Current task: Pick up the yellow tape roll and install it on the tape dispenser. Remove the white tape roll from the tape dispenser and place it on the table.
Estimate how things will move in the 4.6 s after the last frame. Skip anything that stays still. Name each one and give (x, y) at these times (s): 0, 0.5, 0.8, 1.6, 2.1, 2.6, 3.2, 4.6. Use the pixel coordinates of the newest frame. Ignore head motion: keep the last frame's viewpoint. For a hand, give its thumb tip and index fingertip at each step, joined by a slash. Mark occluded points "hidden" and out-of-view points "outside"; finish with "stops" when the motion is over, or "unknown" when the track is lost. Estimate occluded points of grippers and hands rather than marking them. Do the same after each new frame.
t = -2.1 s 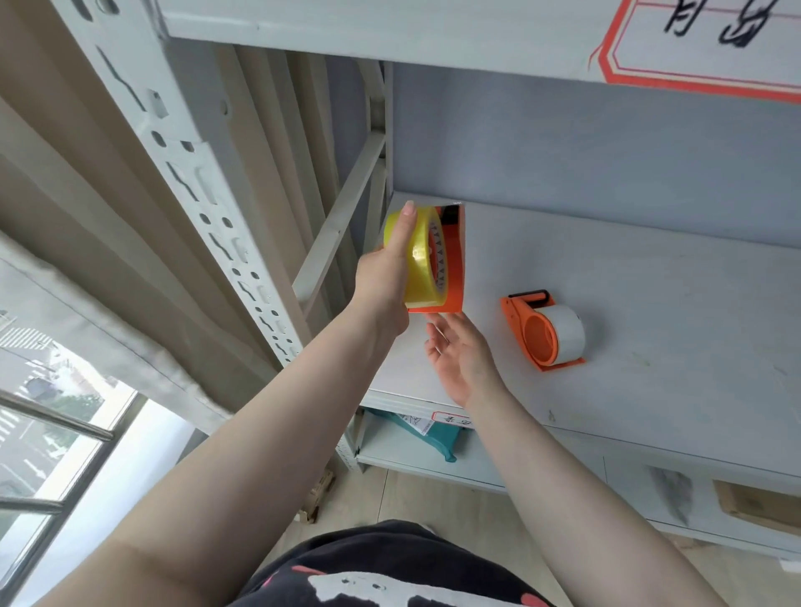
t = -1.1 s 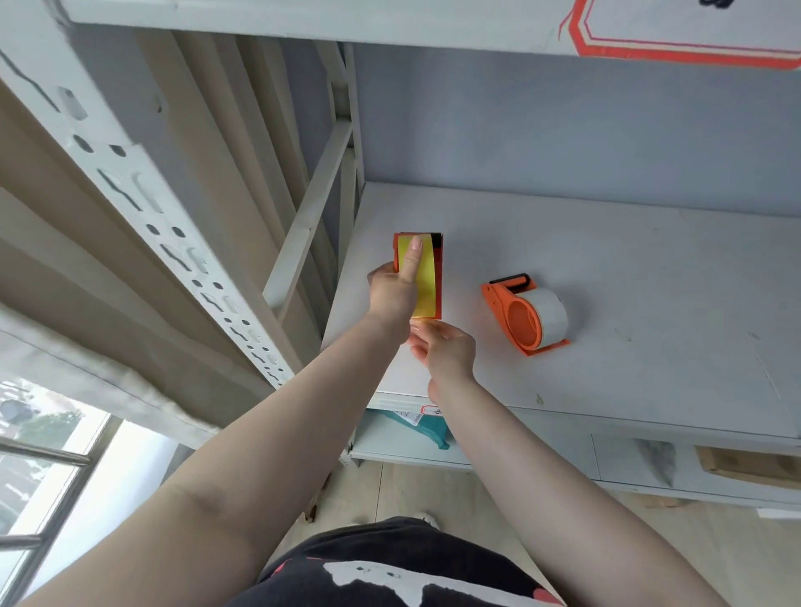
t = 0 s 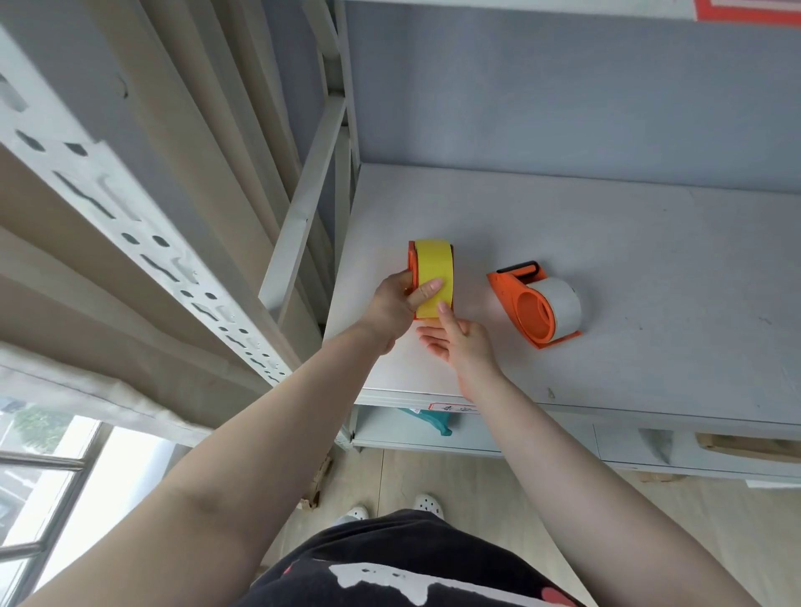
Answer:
white tape roll: (556, 309) (556, 309) (556, 309) (556, 309) (556, 309) (560, 308) (545, 299) (527, 277)
left hand: (440, 283)/(442, 284) (434, 294)/(436, 284) (436, 295)/(439, 283) (422, 286)/(431, 281) (426, 276)/(415, 271) (520, 292)/(512, 281) (554, 283)/(555, 290) (545, 256)/(528, 264)
right hand: (438, 303)/(421, 321) (430, 326)/(420, 344) (425, 334)/(423, 359) (424, 292)/(427, 310) (432, 285)/(449, 294) (576, 269)/(585, 276) (567, 292)/(560, 301) (546, 326)/(547, 324)

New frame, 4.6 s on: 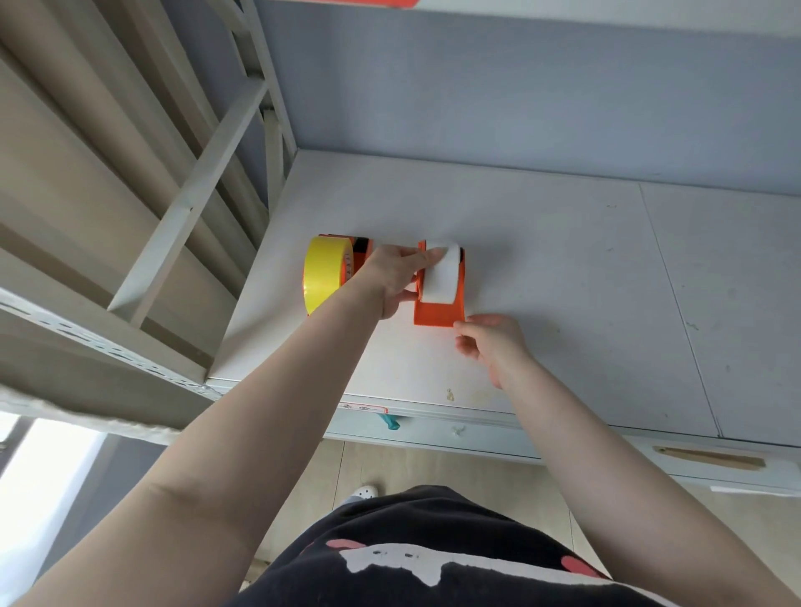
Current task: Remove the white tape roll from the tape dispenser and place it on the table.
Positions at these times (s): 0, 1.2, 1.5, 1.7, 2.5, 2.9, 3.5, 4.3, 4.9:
orange tape dispenser: (439, 294) (440, 285) (440, 286) (439, 285) (439, 274) (439, 274) (439, 274) hidden hidden
white tape roll: (441, 273) (487, 277) (485, 278) (479, 284) (496, 331) (507, 526) outside outside outside
left hand: (445, 252)/(437, 260) (426, 254)/(428, 264) (424, 274)/(426, 278) (426, 273)/(421, 275) (484, 336)/(481, 340) (484, 530)/(485, 539) outside outside outside
right hand: (454, 325)/(462, 322) (491, 262)/(488, 280) (489, 266)/(485, 282) (483, 273)/(482, 290) (503, 320)/(489, 328) (538, 530)/(508, 530) outside outside outside

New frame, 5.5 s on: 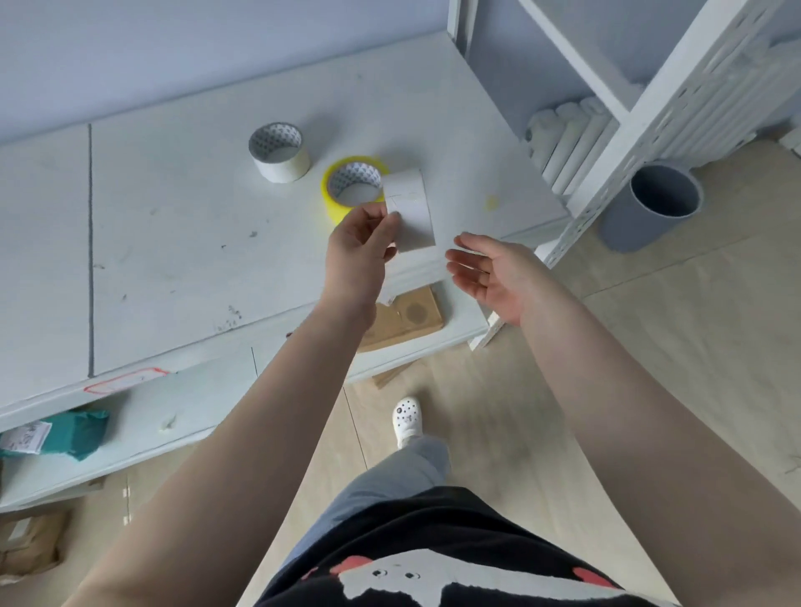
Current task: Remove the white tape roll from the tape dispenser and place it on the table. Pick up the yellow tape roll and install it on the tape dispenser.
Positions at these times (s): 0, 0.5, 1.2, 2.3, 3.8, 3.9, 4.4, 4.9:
white tape roll: (408, 210) (416, 92) (380, 98) (395, 117) stops
yellow tape roll: (354, 186) (354, 186) (354, 186) (354, 186) (391, 154) (388, 157) (413, 247) (328, 440)
left hand: (394, 219)/(396, 221) (407, 93)/(412, 89) (371, 78)/(358, 105) (337, 97)/(336, 101) (367, 119)/(378, 132) (362, 123)/(372, 130) (370, 240)/(383, 219) (300, 476)/(302, 459)
right hand: (457, 237)/(454, 244) (453, 118)/(450, 136) (401, 102)/(399, 105) (382, 136)/(400, 147) (392, 137)/(404, 142) (397, 136)/(404, 139) (408, 196)/(404, 221) (308, 408)/(322, 426)

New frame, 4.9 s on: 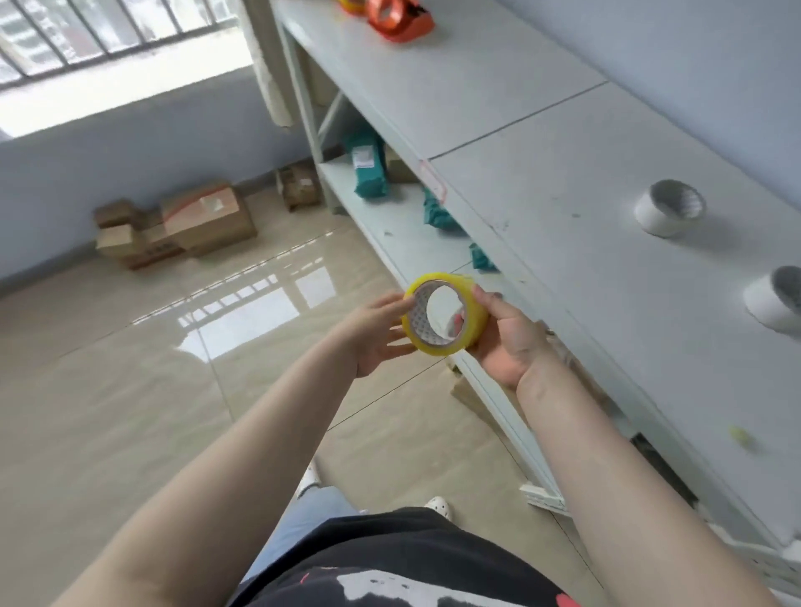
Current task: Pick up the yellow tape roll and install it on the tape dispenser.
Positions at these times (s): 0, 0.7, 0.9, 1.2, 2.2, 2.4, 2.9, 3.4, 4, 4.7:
yellow tape roll: (443, 314) (276, 260) (266, 221) (252, 166) (307, 40) (327, 17) (358, 8) (366, 10) (379, 12) (391, 14)
left hand: (415, 300)/(423, 301) (225, 249)/(238, 246) (217, 209)/(228, 206) (208, 148)/(218, 146) (265, 4)/(273, 3) outside outside outside outside outside
right hand: (467, 288)/(461, 299) (244, 219)/(236, 224) (236, 178)/(228, 185) (224, 114)/(219, 123) outside outside outside outside outside outside

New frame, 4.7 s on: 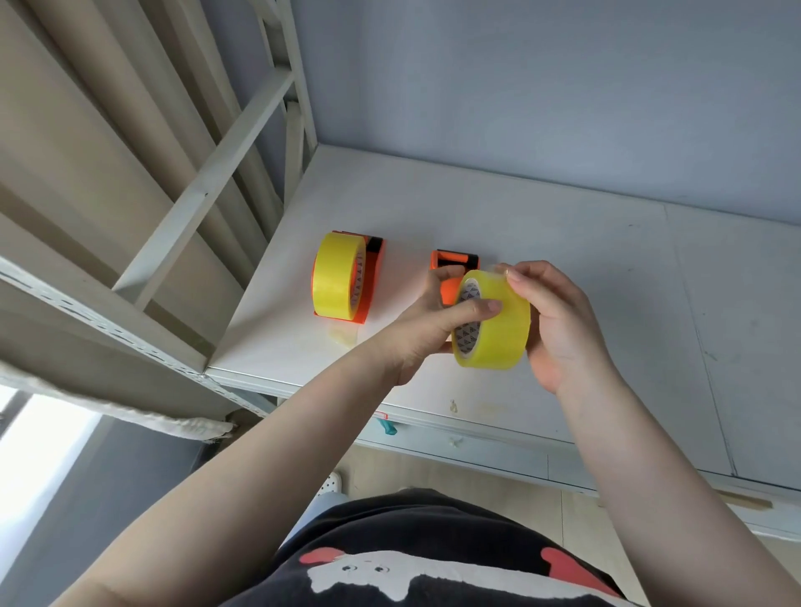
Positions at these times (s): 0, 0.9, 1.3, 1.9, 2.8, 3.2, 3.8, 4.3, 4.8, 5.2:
orange tape dispenser: (452, 268) (452, 268) (452, 268) (450, 294) (448, 290) (460, 302) (459, 301) (460, 302) (460, 314) (460, 319)
yellow tape roll: (491, 320) (499, 337) (490, 311) (488, 300) (466, 308) (460, 315) (464, 321) (462, 320) (464, 327) (463, 330)
left hand: (498, 307)/(473, 272) (517, 338)/(506, 293) (502, 280)/(492, 260) (434, 293)/(438, 279) (450, 296)/(453, 305) (460, 302)/(459, 308) (462, 311)/(458, 313) (463, 295)/(467, 313) (475, 305)/(468, 322) (472, 311)/(458, 328)
right hand: (505, 273)/(510, 277) (536, 251)/(507, 270) (511, 278)/(481, 277) (495, 274)/(494, 271) (481, 282)/(459, 284) (477, 274)/(465, 284) (472, 283)/(477, 280) (465, 282)/(475, 279) (466, 287)/(482, 272) (479, 294)/(493, 278)

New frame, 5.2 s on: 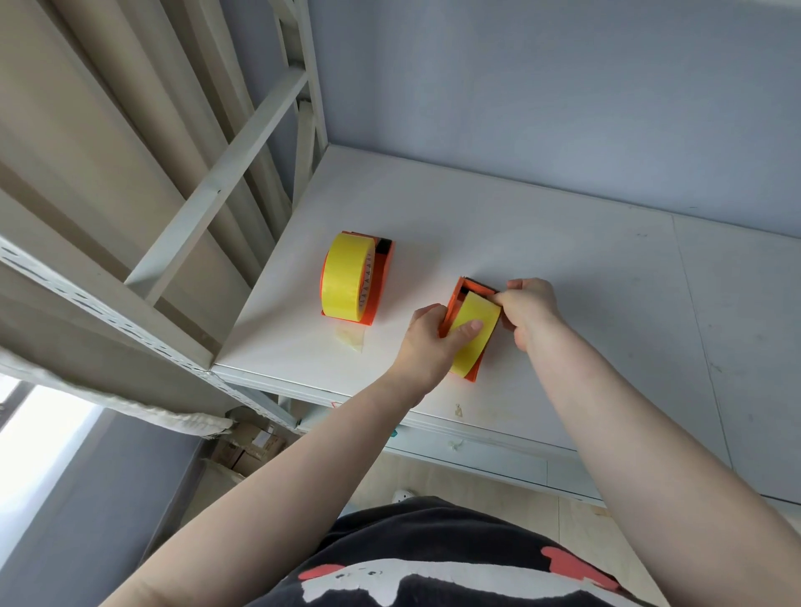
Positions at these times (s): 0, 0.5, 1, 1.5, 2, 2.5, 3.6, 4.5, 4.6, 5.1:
orange tape dispenser: (468, 323) (471, 324) (469, 323) (470, 315) (464, 310) (476, 320) (442, 305) (453, 236) (448, 223) (428, 148)
yellow tape roll: (472, 334) (469, 334) (470, 336) (478, 335) (479, 330) (479, 341) (426, 317) (418, 236) (415, 223) (394, 149)
left hand: (482, 316)/(466, 332) (470, 321)/(469, 329) (467, 318)/(460, 337) (462, 302)/(472, 297) (492, 338)/(463, 301) (499, 338)/(455, 306) (436, 299)/(433, 309) (407, 213)/(431, 222) (392, 197)/(426, 221) (376, 117)/(404, 137)
right hand: (487, 299)/(502, 283) (508, 304)/(516, 289) (499, 291)/(521, 282) (486, 276)/(487, 277) (478, 266)/(479, 269) (498, 235)/(496, 235) (547, 166)/(547, 168) (506, 265)/(509, 249) (480, 277)/(485, 265) (459, 305)/(449, 315)

